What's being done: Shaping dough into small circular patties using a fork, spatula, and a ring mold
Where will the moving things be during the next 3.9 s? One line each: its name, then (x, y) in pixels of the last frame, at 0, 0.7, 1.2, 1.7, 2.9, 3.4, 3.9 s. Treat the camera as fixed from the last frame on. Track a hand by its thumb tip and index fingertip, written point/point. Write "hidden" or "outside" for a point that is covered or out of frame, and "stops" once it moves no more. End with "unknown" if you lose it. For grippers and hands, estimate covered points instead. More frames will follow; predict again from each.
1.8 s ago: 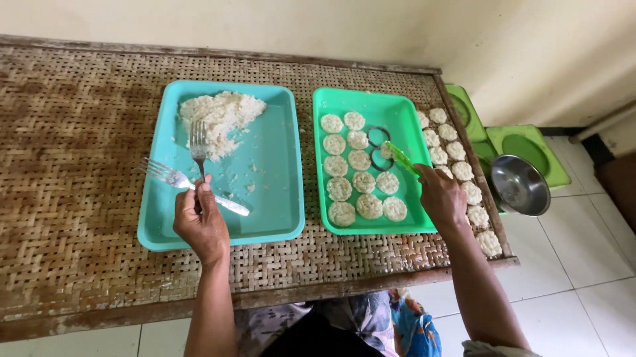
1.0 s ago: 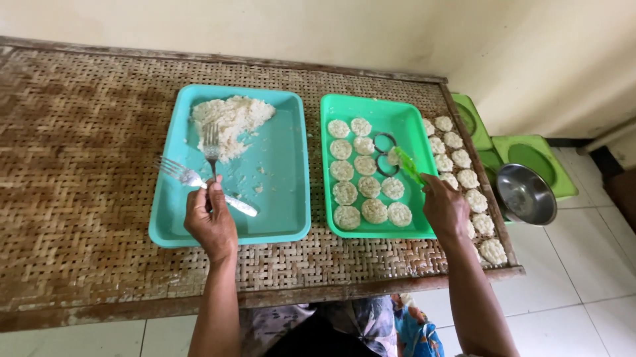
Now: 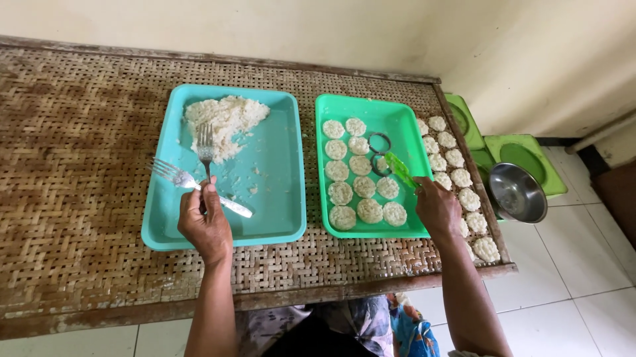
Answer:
green plastic spatula: (399, 169) (316, 116) (265, 105) (256, 126) (382, 115) (395, 138) (399, 141)
small lump of white dough: hidden hidden hidden hidden (367, 96) (380, 134) (383, 136)
right hand: (423, 191)/(415, 182) (340, 139)/(335, 125) (287, 117)/(279, 111) (274, 132)/(268, 129) (400, 133)/(389, 124) (413, 154)/(409, 147) (418, 156)/(412, 150)

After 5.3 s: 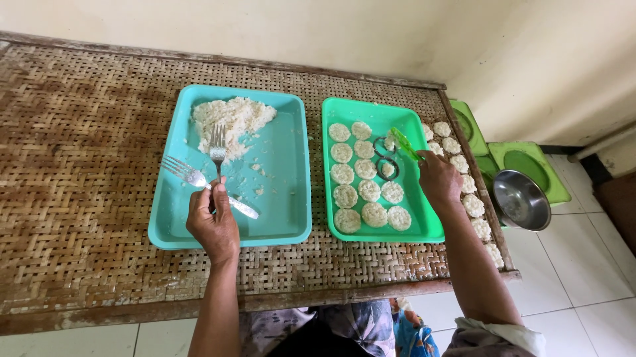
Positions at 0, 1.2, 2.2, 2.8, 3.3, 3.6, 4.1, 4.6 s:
green plastic spatula: (404, 145) (278, 197) (291, 191) stops
dark metal fork: (218, 162) (226, 163) (458, 147) (448, 164) (444, 161) (439, 166) stops
shiny silver fork: (209, 186) (209, 186) (369, 169) (376, 170) stops
left hand: (218, 185)/(218, 178) (230, 186)/(233, 179) (373, 180)/(374, 169) (378, 177)/(378, 173) (380, 175)/(381, 171) (383, 174)/(383, 170) (379, 180)/(379, 176) (379, 178)/(378, 175)
right hand: (421, 162)/(417, 156) (289, 220)/(293, 200) (506, 159)/(503, 159) (464, 164)/(459, 160) (459, 169)/(455, 164) (454, 171)/(450, 166) (456, 173)/(452, 168) (457, 174)/(454, 170)

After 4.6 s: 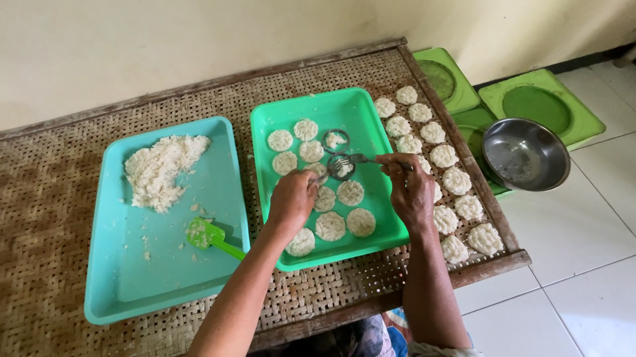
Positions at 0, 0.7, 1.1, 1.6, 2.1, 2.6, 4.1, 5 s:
right hand: (395, 164)/(387, 161) (390, 164)/(383, 162) (393, 166)/(384, 163) (385, 168)/(375, 167) (384, 167)/(375, 167) (383, 170)/(373, 169) (390, 170)/(379, 167) (378, 177)/(370, 176)

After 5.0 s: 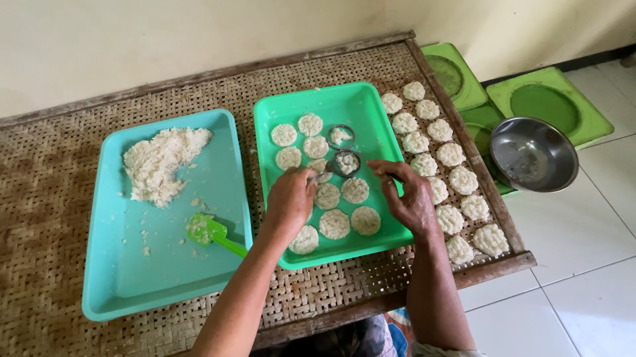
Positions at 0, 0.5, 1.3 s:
right hand: (385, 175)/(377, 174) (382, 180)/(374, 178) (395, 171)/(388, 167)

